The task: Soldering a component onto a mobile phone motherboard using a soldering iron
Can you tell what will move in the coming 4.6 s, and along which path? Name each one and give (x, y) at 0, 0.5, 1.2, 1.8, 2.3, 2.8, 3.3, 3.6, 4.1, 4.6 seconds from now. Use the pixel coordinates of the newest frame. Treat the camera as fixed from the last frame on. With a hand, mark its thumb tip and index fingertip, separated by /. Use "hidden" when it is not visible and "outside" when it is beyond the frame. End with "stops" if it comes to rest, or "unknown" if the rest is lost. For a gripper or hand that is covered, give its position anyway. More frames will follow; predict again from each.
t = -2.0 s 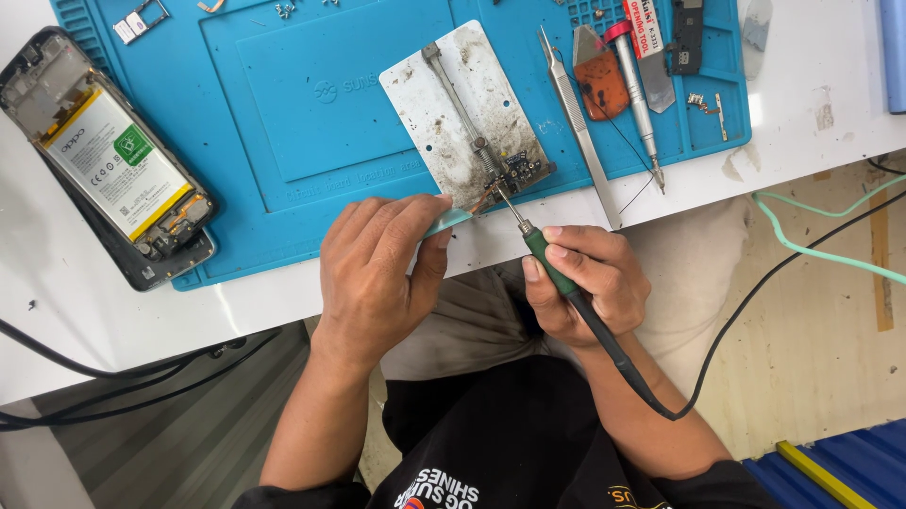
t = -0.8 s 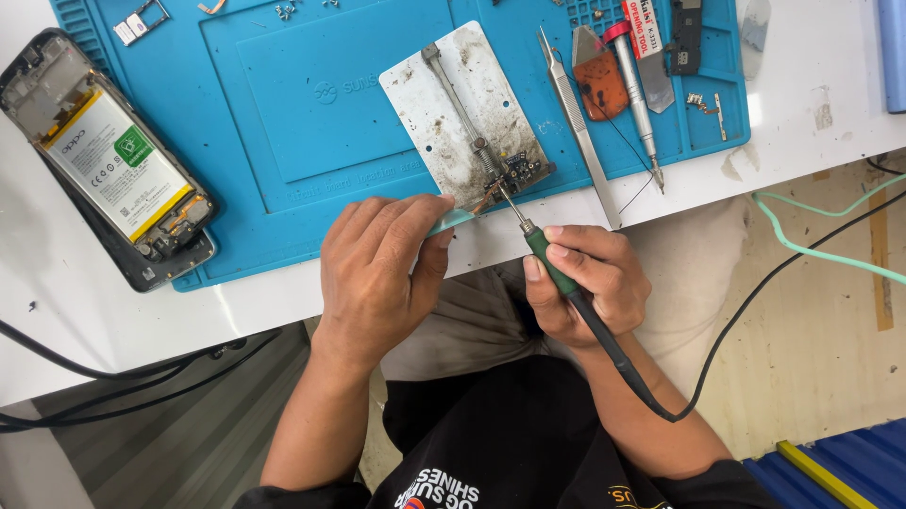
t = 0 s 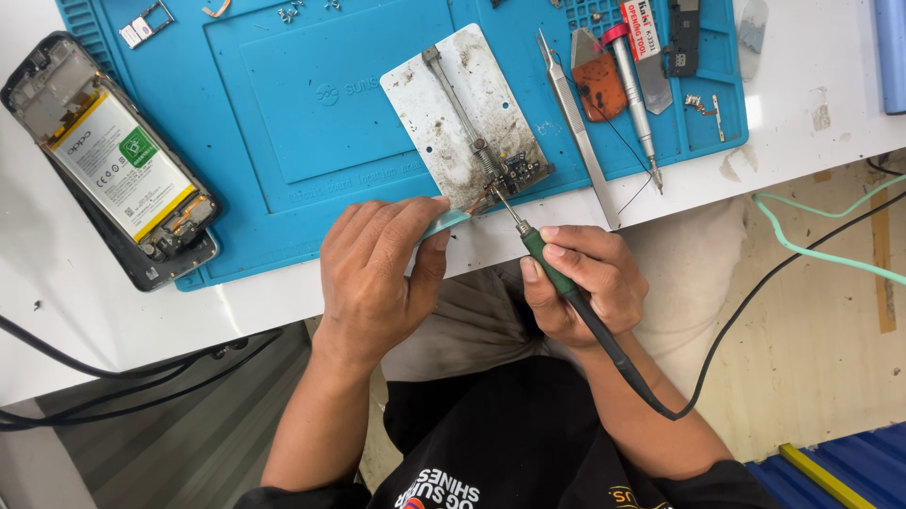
green and black soldering iron: (563, 286) (565, 285) (584, 283) (599, 283) (613, 283) (620, 292) (667, 308) (665, 310) (654, 304) (652, 309)
mint green desoldering wick spool: (446, 222) (449, 224) (430, 217) (385, 212) (318, 132) (340, 158) stops
left hand: (441, 225)/(447, 203) (443, 225)/(449, 205) (430, 222)/(433, 197) (387, 211)/(382, 183) (317, 134)/(307, 106) (370, 177)/(336, 133) (291, 28)/(307, 21) outside (242, 33)/(253, 27) outside
right hand: (528, 262)/(547, 254) (530, 260)/(549, 251) (545, 259)/(566, 250) (563, 256)/(583, 246) (576, 255)/(597, 246) (581, 260)/(603, 254) (636, 275)/(652, 280) (638, 286)/(647, 285) (630, 281)/(637, 276) (626, 288)/(633, 281)

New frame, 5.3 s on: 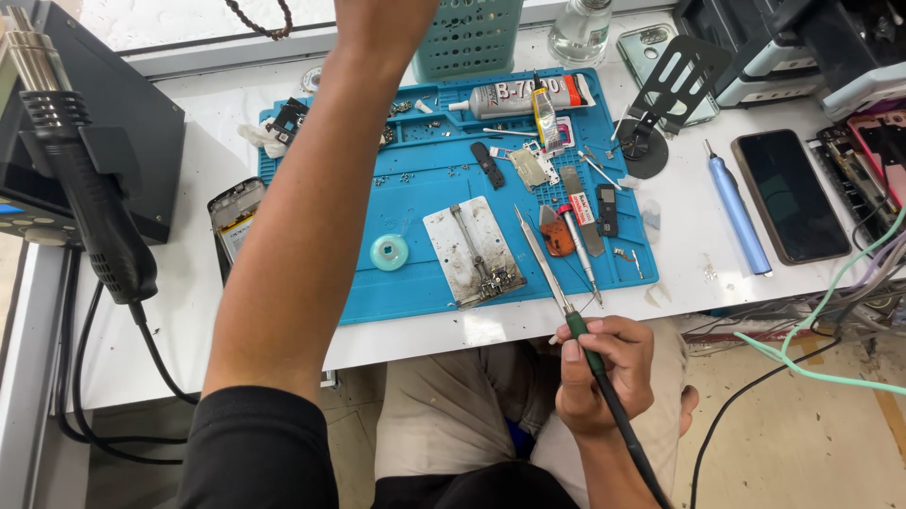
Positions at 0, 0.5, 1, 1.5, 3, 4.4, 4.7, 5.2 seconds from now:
green and black soldering iron: (595, 362) (633, 150) (619, 34) (617, 38) (597, 338) (566, 335) (551, 336) (563, 337)
left hand: outside/(416, 18) outside/(410, 23) (433, 12)/(437, 18) outside/(391, 29) (428, 282)/(436, 275) (428, 280)/(437, 270) (431, 278)/(438, 267) (437, 277)/(435, 268)
right hand: (578, 345)/(582, 341) (596, 121)/(605, 88) outside outside (581, 329)/(598, 325) (549, 320)/(566, 313) (528, 315)/(547, 313) (538, 315)/(559, 313)

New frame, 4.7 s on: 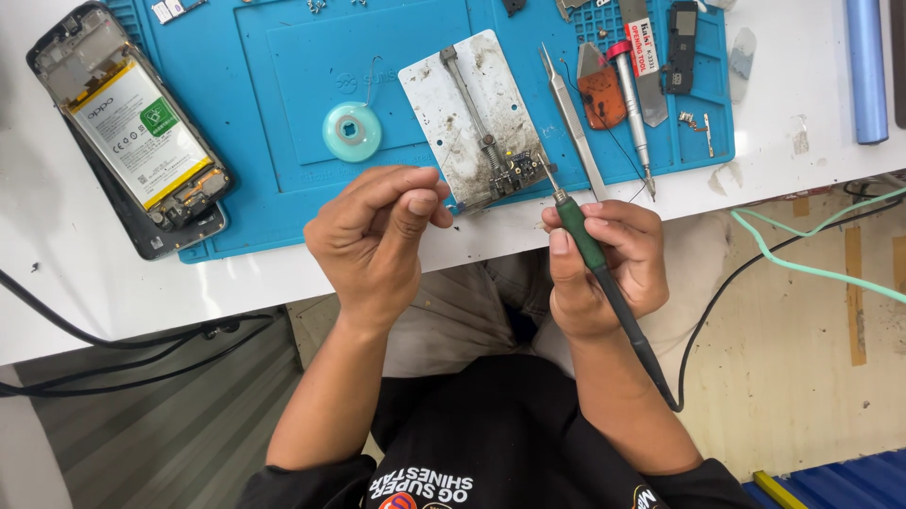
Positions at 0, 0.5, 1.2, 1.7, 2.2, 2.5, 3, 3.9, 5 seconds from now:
green and black soldering iron: (593, 259) (608, 259) (605, 260) (590, 277) (589, 274) (583, 275) (572, 275) stops
left hand: (425, 194)/(433, 173) (435, 194)/(430, 179) (461, 211)/(447, 191) (503, 189)/(482, 172) (486, 176)/(464, 174) (487, 176)/(469, 173) (491, 177)/(479, 181) stops
right hand: (561, 230)/(587, 225) (575, 230)/(603, 225) (573, 233)/(599, 230) (558, 249)/(585, 245) (559, 245)/(583, 244) (550, 244)/(577, 245) (540, 239)/(563, 244) stops

